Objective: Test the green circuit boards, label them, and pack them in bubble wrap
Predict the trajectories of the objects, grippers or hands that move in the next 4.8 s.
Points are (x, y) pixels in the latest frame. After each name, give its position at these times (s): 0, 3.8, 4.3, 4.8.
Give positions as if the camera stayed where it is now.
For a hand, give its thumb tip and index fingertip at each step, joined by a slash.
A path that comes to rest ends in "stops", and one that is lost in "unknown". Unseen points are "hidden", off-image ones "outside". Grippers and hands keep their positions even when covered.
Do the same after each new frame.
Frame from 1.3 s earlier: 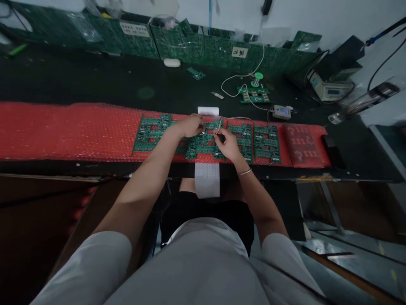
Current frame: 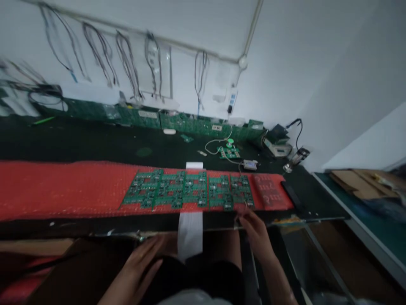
white test cable with plug: (244, 200) hidden hidden (236, 194)

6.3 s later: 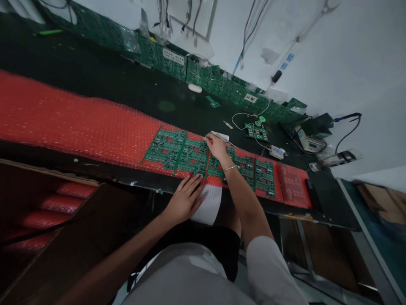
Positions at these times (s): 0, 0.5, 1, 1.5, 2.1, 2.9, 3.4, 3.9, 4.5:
white test cable with plug: (219, 138) (217, 137) (217, 136) (217, 135) (216, 135) (214, 135) (219, 132) (212, 155) (213, 155)
left hand: (202, 196)/(208, 184) (204, 202)/(207, 195) (208, 206)/(213, 199) (205, 203)/(208, 199) (206, 200)/(206, 202) (200, 147)/(200, 147) (199, 154)/(204, 152) (192, 153)/(199, 142) (208, 200)/(208, 198)
right hand: (204, 137)/(204, 139) (202, 138)/(203, 141) (204, 138)/(204, 138) (204, 137)/(204, 138) (204, 137)/(204, 139) (204, 137)/(204, 140) (206, 136)/(209, 141) (197, 159)/(199, 162) (197, 159)/(199, 162)

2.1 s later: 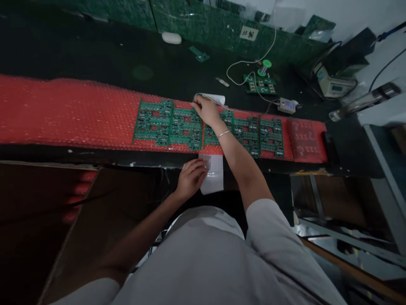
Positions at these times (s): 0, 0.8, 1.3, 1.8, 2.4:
white test cable with plug: (206, 97) (203, 97) (207, 90) (204, 122) (205, 122)
left hand: (205, 169)/(206, 171) (191, 115)/(192, 116) (189, 124)/(196, 120) (180, 123)/(186, 109) (208, 169)/(207, 167)
right hand: (192, 102)/(193, 105) (192, 102)/(193, 106) (192, 98)/(198, 106) (187, 128)/(192, 132) (187, 129)/(192, 132)

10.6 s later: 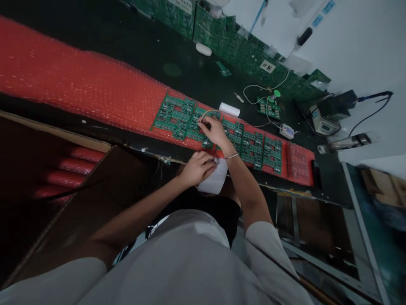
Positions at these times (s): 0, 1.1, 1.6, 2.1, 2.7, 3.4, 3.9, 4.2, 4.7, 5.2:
white test cable with plug: (208, 112) (212, 110) (224, 113) (223, 114) (223, 114) (216, 97) (200, 90) stops
left hand: (215, 167)/(216, 164) (212, 159)/(212, 161) (196, 115)/(193, 115) (197, 118)/(195, 117) (202, 126)/(199, 119) (188, 132)/(186, 117) (201, 160)/(203, 151) (204, 165)/(205, 158) (208, 171)/(210, 166) (217, 176)/(218, 173)
right hand: (198, 122)/(197, 123) (203, 118)/(202, 120) (215, 123)/(214, 123) (215, 124)/(214, 124) (215, 123)/(214, 124) (200, 98)/(201, 99) (184, 96)/(187, 100) (184, 97)/(187, 100) stops

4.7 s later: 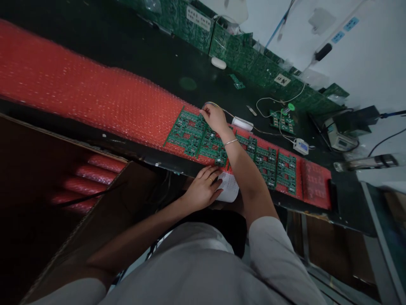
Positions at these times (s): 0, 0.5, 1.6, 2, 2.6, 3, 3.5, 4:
white test cable with plug: (216, 104) (217, 106) (223, 110) (223, 109) (223, 108) (210, 127) stops
left hand: (222, 189)/(223, 183) (229, 193)/(230, 190) (194, 123)/(196, 125) (197, 122)/(197, 123) (195, 131)/(202, 128) (182, 122)/(188, 114) (185, 167)/(192, 164) (227, 192)/(227, 188)
right hand: (198, 110)/(203, 114) (197, 110)/(203, 113) (206, 107)/(209, 115) (206, 109)/(208, 116) (208, 107)/(210, 114) (190, 132)/(196, 137) stops

